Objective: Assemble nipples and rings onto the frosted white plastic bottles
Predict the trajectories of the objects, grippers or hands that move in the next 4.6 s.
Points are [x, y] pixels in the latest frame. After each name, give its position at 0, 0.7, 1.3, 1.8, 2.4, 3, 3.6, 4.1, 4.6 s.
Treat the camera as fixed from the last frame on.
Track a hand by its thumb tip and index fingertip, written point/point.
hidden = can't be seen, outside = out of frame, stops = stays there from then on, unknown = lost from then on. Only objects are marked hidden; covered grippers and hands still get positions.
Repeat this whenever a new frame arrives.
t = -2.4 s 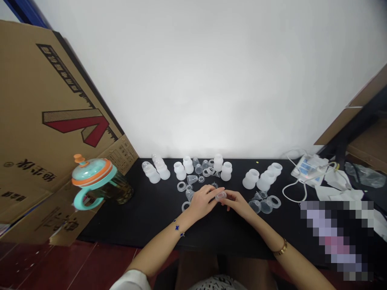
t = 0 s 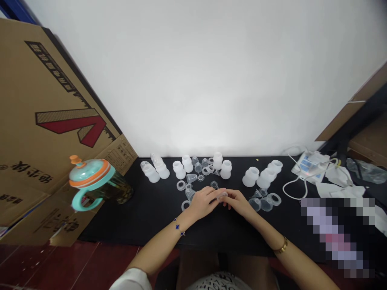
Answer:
clear bottle nipple with ring: [222, 195] [221, 195] [221, 194] [217, 190] [220, 187] [219, 190] stops
left hand: [220, 197]/[225, 189] [219, 196]/[224, 187] [219, 196]/[224, 188] [221, 196]/[217, 186] [216, 193]/[219, 181] [218, 194]/[220, 184] [216, 193]/[214, 190] [215, 193]/[212, 192] [215, 194]/[217, 190]
right hand: [219, 197]/[218, 200] [219, 196]/[217, 198] [219, 195]/[218, 199] [223, 189]/[219, 189] [222, 191]/[222, 187] [222, 192]/[222, 189] [218, 195]/[220, 193] [218, 196]/[217, 194] [219, 195]/[218, 196]

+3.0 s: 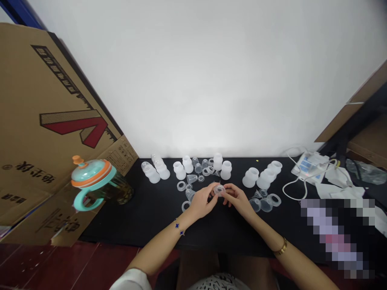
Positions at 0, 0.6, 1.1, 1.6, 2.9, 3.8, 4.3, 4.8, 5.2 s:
left hand: [218, 195]/[220, 184] [216, 194]/[214, 191] [215, 193]/[212, 192] [215, 195]/[217, 190] [214, 196]/[209, 201] [217, 197]/[211, 202] stops
right hand: [222, 192]/[222, 189] [218, 196]/[220, 193] [218, 196]/[217, 194] [219, 195]/[218, 197] [219, 196]/[218, 198] [220, 197]/[219, 199] [220, 197]/[223, 202] [220, 197]/[225, 203] [221, 197]/[226, 204]

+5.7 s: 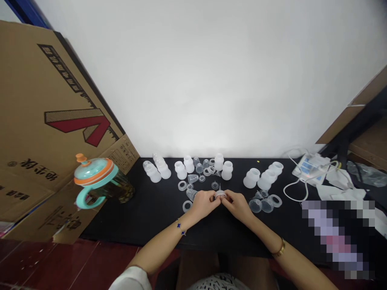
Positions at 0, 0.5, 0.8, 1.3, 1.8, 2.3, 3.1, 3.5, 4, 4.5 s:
left hand: [218, 197]/[211, 204] [218, 196]/[213, 203] [219, 195]/[218, 200] [215, 195]/[211, 202] [214, 197]/[210, 202] [217, 197]/[210, 203] [217, 198]/[211, 204] [218, 193]/[219, 189] [218, 192]/[222, 193] [217, 193]/[222, 191]
right hand: [221, 196]/[228, 204] [222, 196]/[228, 203] [223, 193]/[227, 201] [219, 197]/[224, 205] [219, 197]/[219, 189] [219, 196]/[216, 197] [219, 197]/[216, 195] [220, 195]/[218, 190] stops

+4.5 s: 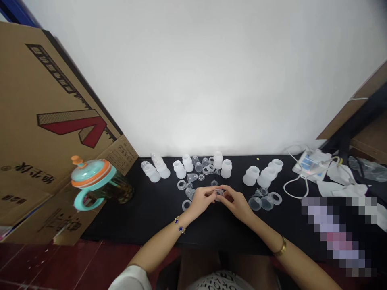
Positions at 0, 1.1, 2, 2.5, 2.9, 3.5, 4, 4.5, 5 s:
left hand: [216, 192]/[222, 189] [217, 191]/[221, 188] [216, 191]/[218, 187] [216, 193]/[214, 187] [218, 193]/[218, 192] [217, 193]/[214, 199] [217, 194]/[212, 199] stops
right hand: [218, 196]/[217, 189] [219, 195]/[217, 188] [221, 193]/[218, 185] [220, 193]/[219, 190] [221, 193]/[219, 193] [220, 194]/[219, 195] stops

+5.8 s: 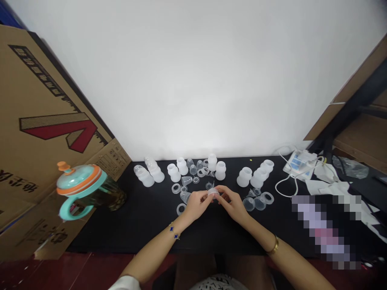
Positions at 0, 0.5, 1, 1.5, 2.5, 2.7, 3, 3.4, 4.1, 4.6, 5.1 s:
left hand: [214, 193]/[213, 203] [215, 195]/[212, 201] [218, 203]/[215, 187] [217, 200]/[216, 189] [217, 201]/[215, 190] stops

